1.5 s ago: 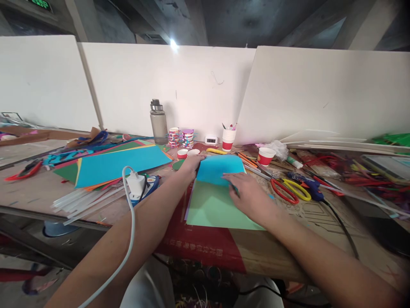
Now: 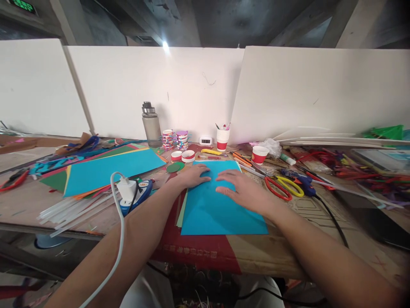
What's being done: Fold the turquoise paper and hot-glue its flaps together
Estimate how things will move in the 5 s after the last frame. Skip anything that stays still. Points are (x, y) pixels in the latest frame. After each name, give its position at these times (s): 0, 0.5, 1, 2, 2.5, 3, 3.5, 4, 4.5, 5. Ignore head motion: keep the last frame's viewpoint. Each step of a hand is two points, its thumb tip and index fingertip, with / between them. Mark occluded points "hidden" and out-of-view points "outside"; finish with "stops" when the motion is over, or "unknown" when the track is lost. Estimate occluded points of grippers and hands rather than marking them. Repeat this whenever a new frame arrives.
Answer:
turquoise paper: (218, 197) (217, 197) (217, 198) (220, 189) stops
left hand: (211, 178)/(211, 171) (208, 173)/(201, 165) (207, 172)/(201, 165) (199, 149)/(195, 147) (201, 150)/(202, 149) (202, 150)/(203, 150) (199, 149)/(202, 149) (197, 149)/(201, 148) (198, 149)/(201, 149) (206, 152)/(207, 151)
right hand: (217, 192)/(215, 184) (227, 182)/(233, 171) unknown

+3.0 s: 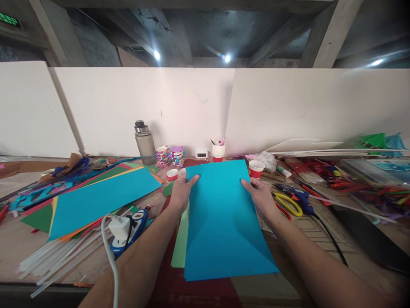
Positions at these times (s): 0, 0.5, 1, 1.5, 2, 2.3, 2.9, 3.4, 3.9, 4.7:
turquoise paper: (223, 216) (222, 217) (221, 217) (221, 218) (224, 216) (225, 211) (222, 214) (220, 220) (221, 221) (221, 227)
left hand: (200, 175)/(201, 172) (196, 174)/(200, 172) (195, 174)/(199, 170) (196, 174)/(199, 172) (204, 177)/(205, 173) (207, 182)/(208, 176) (208, 184)/(207, 177) (208, 187)/(207, 182) (209, 186)/(209, 179) (210, 188)/(211, 180)
right hand: (241, 180)/(241, 187) (243, 180)/(246, 190) (243, 180)/(250, 191) (243, 181)/(243, 188) (245, 180)/(248, 188) (247, 178)/(248, 186) (243, 180)/(246, 188) (239, 184)/(236, 183) (240, 181)/(237, 178) (253, 176)/(256, 189)

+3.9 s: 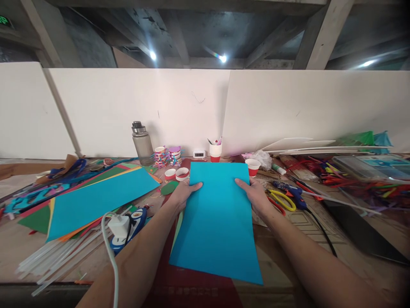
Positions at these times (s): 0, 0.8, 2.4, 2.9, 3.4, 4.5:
turquoise paper: (218, 217) (219, 224) (214, 212) (215, 207) stops
left hand: (206, 184)/(206, 178) (207, 186)/(208, 179) (202, 185)/(198, 182) (199, 181)/(196, 180) (198, 180)/(194, 177) (199, 181)/(197, 180)
right hand: (236, 179)/(234, 176) (248, 173)/(251, 186) (230, 188)/(231, 177) (240, 176)/(238, 165) (232, 186)/(228, 180) (231, 190)/(234, 178)

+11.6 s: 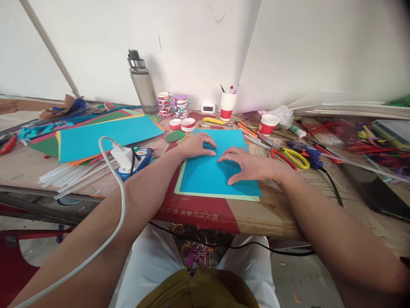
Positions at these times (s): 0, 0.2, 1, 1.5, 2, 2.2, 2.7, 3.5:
right hand: (227, 186)/(217, 164) (227, 186)/(217, 164) (228, 182)/(217, 164) (229, 184)/(217, 164) (230, 184)/(218, 164) (230, 184)/(218, 164) (225, 187)/(215, 167) (224, 188)/(221, 174)

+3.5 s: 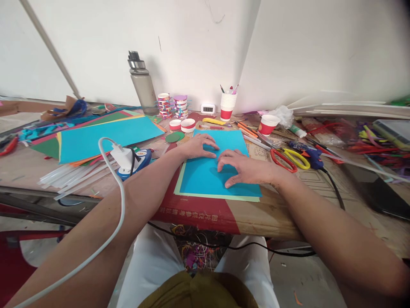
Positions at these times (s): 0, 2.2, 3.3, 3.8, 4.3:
blue hot glue gun: (311, 153) (311, 153) hidden (320, 136) (253, 146)
left hand: (216, 158)/(219, 151) (206, 131)/(214, 134) (208, 143)/(209, 136) (207, 145)/(206, 140) (204, 147)/(205, 140)
right hand: (224, 188)/(221, 175) (232, 141)/(232, 145) unknown

